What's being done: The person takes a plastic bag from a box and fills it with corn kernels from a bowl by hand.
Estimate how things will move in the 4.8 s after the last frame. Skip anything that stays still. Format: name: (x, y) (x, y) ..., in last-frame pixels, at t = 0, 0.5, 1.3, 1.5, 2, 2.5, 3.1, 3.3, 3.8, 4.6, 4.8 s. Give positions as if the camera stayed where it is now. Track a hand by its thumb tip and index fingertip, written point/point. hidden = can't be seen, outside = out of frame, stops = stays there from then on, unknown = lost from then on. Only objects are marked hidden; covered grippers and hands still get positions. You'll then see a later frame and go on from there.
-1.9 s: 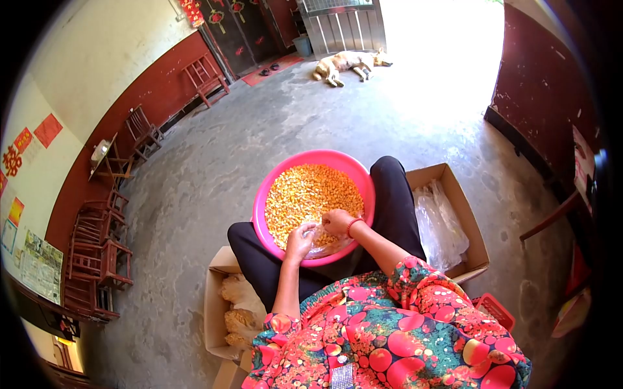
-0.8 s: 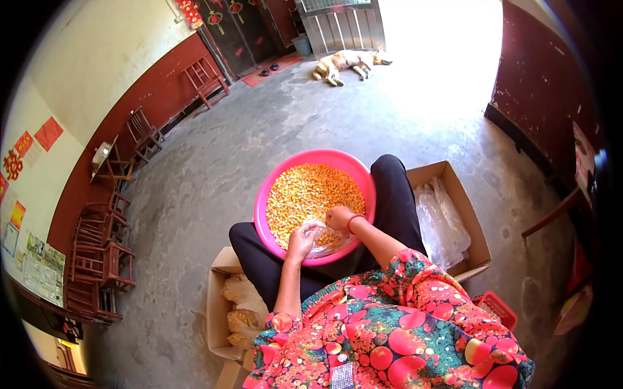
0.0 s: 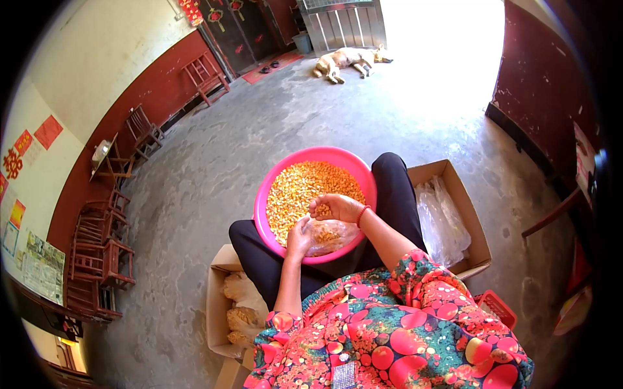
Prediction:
right hand: (321, 199)/(314, 206) (318, 213)/(313, 215) (320, 219)/(322, 216) (322, 210)/(323, 207) (324, 197)/(323, 194) (336, 217)/(337, 210) (326, 216)/(325, 211) (324, 195)/(321, 198) (317, 200)/(312, 204) (321, 204)/(316, 204) (328, 198)/(326, 196)

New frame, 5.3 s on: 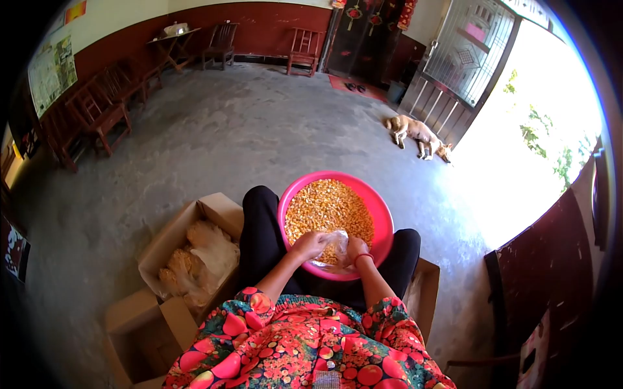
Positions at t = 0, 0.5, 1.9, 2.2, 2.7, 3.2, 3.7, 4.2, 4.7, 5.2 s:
right hand: (346, 242)/(348, 241) (353, 226)/(349, 229) (360, 224)/(358, 227) (353, 242)/(354, 239) (340, 259)/(342, 252) (352, 237)/(350, 232) (365, 221)/(360, 221) (339, 239)/(334, 236) (355, 223)/(352, 221) (347, 246)/(348, 241)

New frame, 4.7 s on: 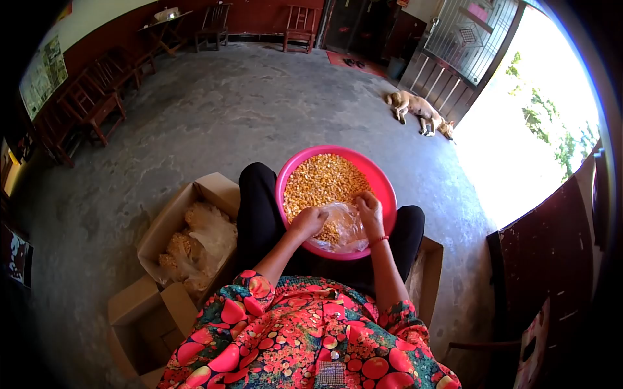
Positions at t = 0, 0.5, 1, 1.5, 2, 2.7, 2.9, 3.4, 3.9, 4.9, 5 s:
right hand: (357, 199)/(354, 197) (349, 223)/(349, 218) (342, 233)/(339, 226) (368, 200)/(364, 205) (343, 204)/(338, 210) (352, 201)/(345, 203) (360, 206)/(358, 206) (342, 230)/(342, 223) (344, 227)/(341, 217) (349, 210)/(344, 209) (346, 216)/(340, 215)

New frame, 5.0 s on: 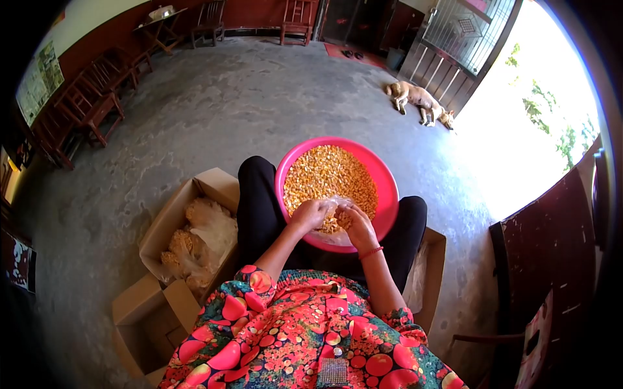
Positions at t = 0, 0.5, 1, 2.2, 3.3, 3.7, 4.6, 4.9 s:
right hand: (348, 208)/(341, 207) (347, 216)/(352, 205) (351, 217)/(360, 191) (352, 217)/(354, 211) (374, 194)/(369, 195) (357, 191)/(351, 192) (357, 206)/(360, 200) (349, 229)/(352, 219)

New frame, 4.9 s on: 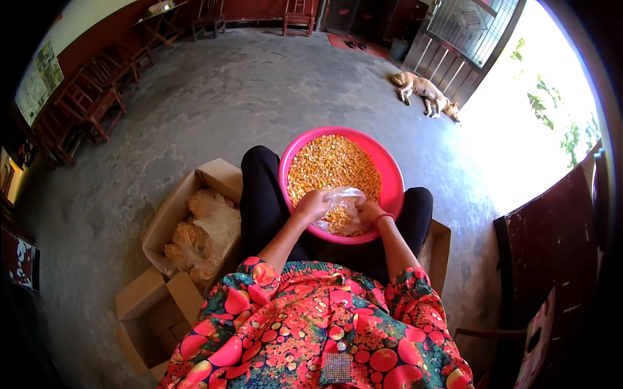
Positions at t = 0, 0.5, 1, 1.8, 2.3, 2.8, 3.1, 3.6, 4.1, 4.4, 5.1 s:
clear plastic bag: (342, 212) (342, 212) (344, 208) (338, 206) (338, 206) (337, 204) (334, 202) (341, 202) (344, 207) (341, 208) (335, 211)
left hand: (331, 201)/(329, 200) (332, 200)/(329, 198) (327, 189)/(325, 190) (327, 188)/(325, 189) (325, 189)/(324, 186) (317, 177)/(320, 178) (317, 174)/(323, 179) (323, 175)/(328, 180) (324, 181)/(329, 185) (325, 185)/(323, 190) (329, 192)/(334, 192)
right hand: (354, 220)/(357, 209) (357, 214)/(357, 214) (367, 193)/(361, 197) (350, 225)/(347, 216) (348, 212)/(349, 211) (360, 200)/(358, 205) (353, 206)/(357, 203) (373, 191)/(367, 195) (373, 189)/(368, 198) (361, 196)/(361, 201) (354, 202)/(354, 199)

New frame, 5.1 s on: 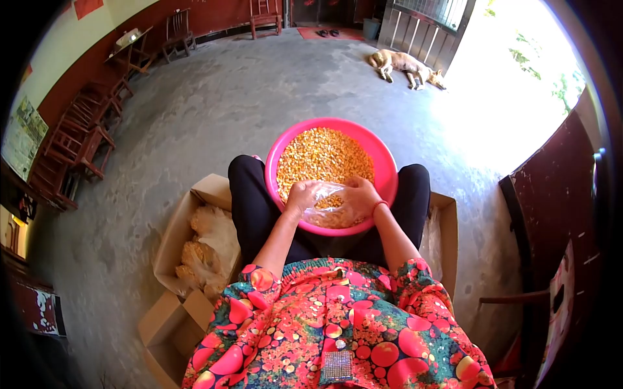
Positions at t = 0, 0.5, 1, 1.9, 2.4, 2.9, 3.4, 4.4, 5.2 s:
right hand: (347, 191)/(347, 189) (348, 196)/(352, 187) (348, 198)/(349, 198) (339, 167)/(332, 168) (357, 169)/(351, 173) (340, 194)/(342, 186) (336, 188)/(339, 184) (345, 175)/(337, 179) (356, 169)/(354, 172)

